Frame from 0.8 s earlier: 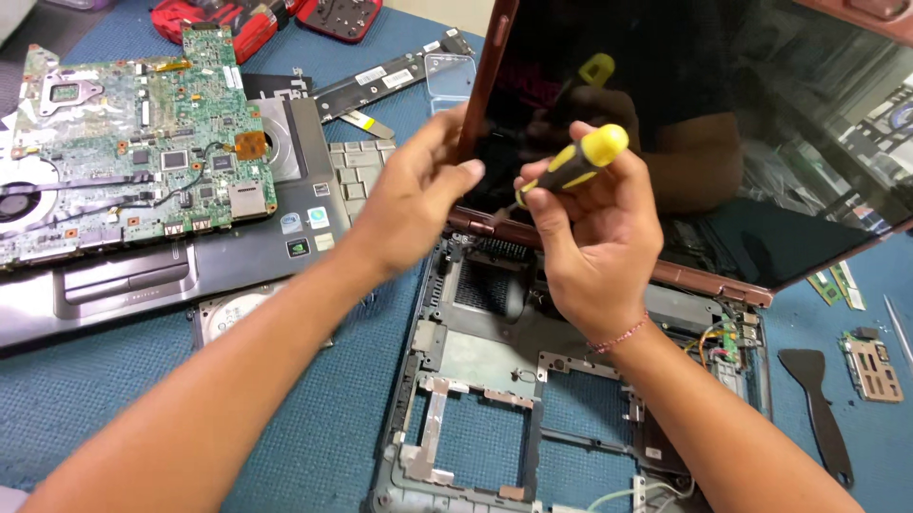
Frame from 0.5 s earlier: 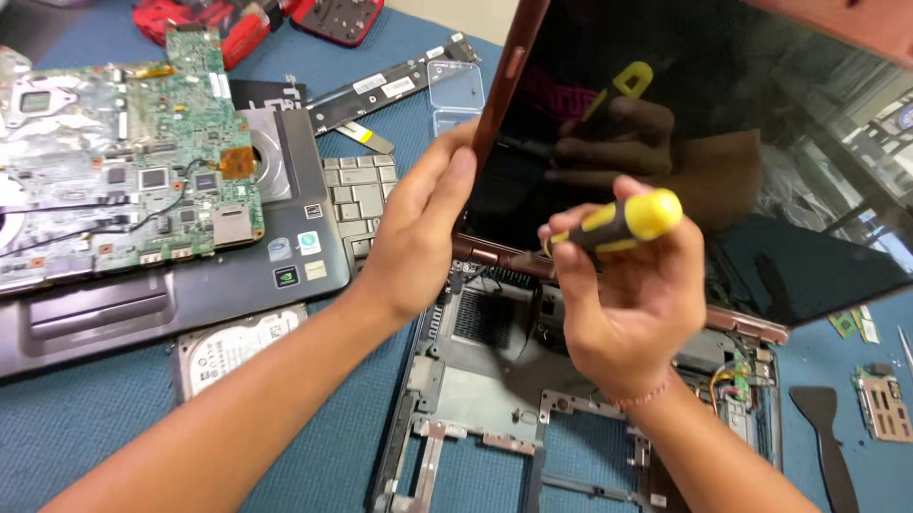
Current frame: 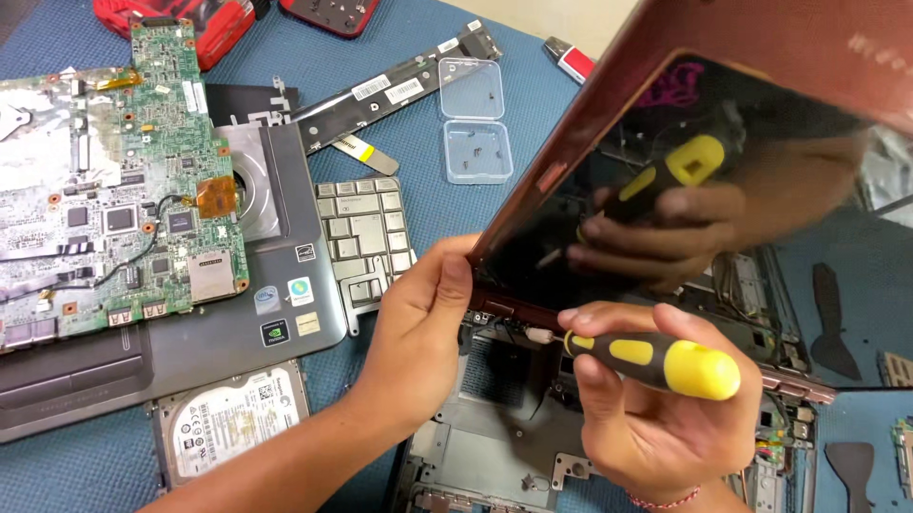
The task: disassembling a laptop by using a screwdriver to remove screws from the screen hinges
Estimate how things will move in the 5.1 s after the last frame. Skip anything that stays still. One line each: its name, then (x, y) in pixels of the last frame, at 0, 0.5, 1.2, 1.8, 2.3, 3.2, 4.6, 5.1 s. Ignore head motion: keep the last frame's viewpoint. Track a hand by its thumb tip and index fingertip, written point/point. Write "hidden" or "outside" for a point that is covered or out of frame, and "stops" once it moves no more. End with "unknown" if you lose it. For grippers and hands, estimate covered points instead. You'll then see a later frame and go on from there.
yellow and black screwdriver: (645, 358) (601, 338) (589, 314) (582, 326) (572, 333) (546, 284) (571, 303) (570, 297)
laptop screen with reddish-brown bezel: (728, 214) (741, 205) (740, 223) (745, 249) (759, 250) (785, 269) (864, 352) (864, 352)
left hand: (458, 256)/(505, 247) (473, 272)/(499, 225) (478, 235)/(520, 207) (448, 243)/(525, 233) (449, 248)/(521, 226) (485, 271)/(522, 217) (599, 328)/(639, 286) (585, 326)/(637, 234)
right hand: (593, 359)/(670, 318) (563, 348)/(618, 299) (551, 327)/(603, 283) (543, 337)/(596, 302) (536, 344)/(585, 307) (514, 309)/(559, 264) (532, 312)/(556, 314) (537, 316)/(555, 308)

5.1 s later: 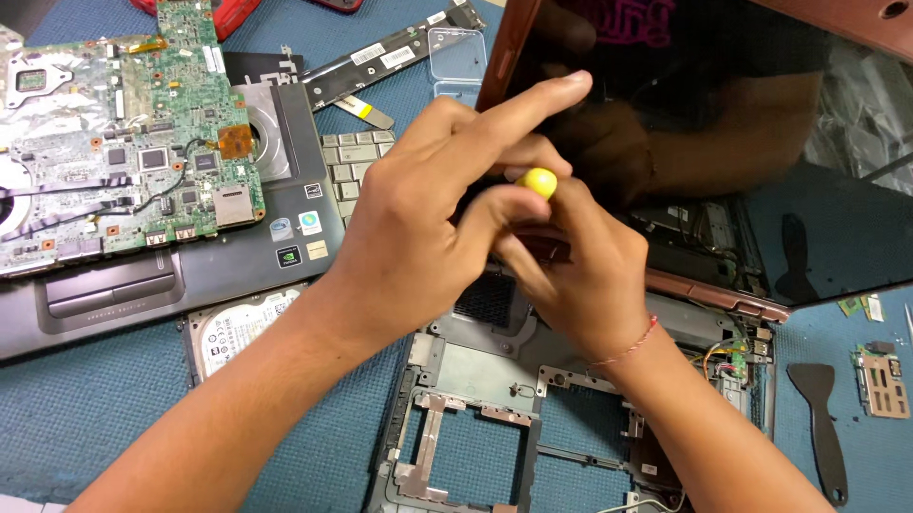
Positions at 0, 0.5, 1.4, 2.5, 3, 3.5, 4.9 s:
yellow and black screwdriver: (535, 185) (527, 199) (524, 192) (530, 206) (529, 189) (534, 204) (544, 210)
left hand: (543, 194)/(568, 91) (519, 179)/(574, 91) (516, 176)/(567, 96) (575, 214)/(576, 107) (558, 197)/(559, 83) (553, 204)/(569, 105) (539, 197)/(581, 151)
right hand: (514, 223)/(528, 212) (503, 233)/(514, 209) (506, 226)/(523, 213) (496, 224)/(542, 211) (504, 214)/(524, 207) (500, 221)/(515, 199) (514, 240)/(531, 240)

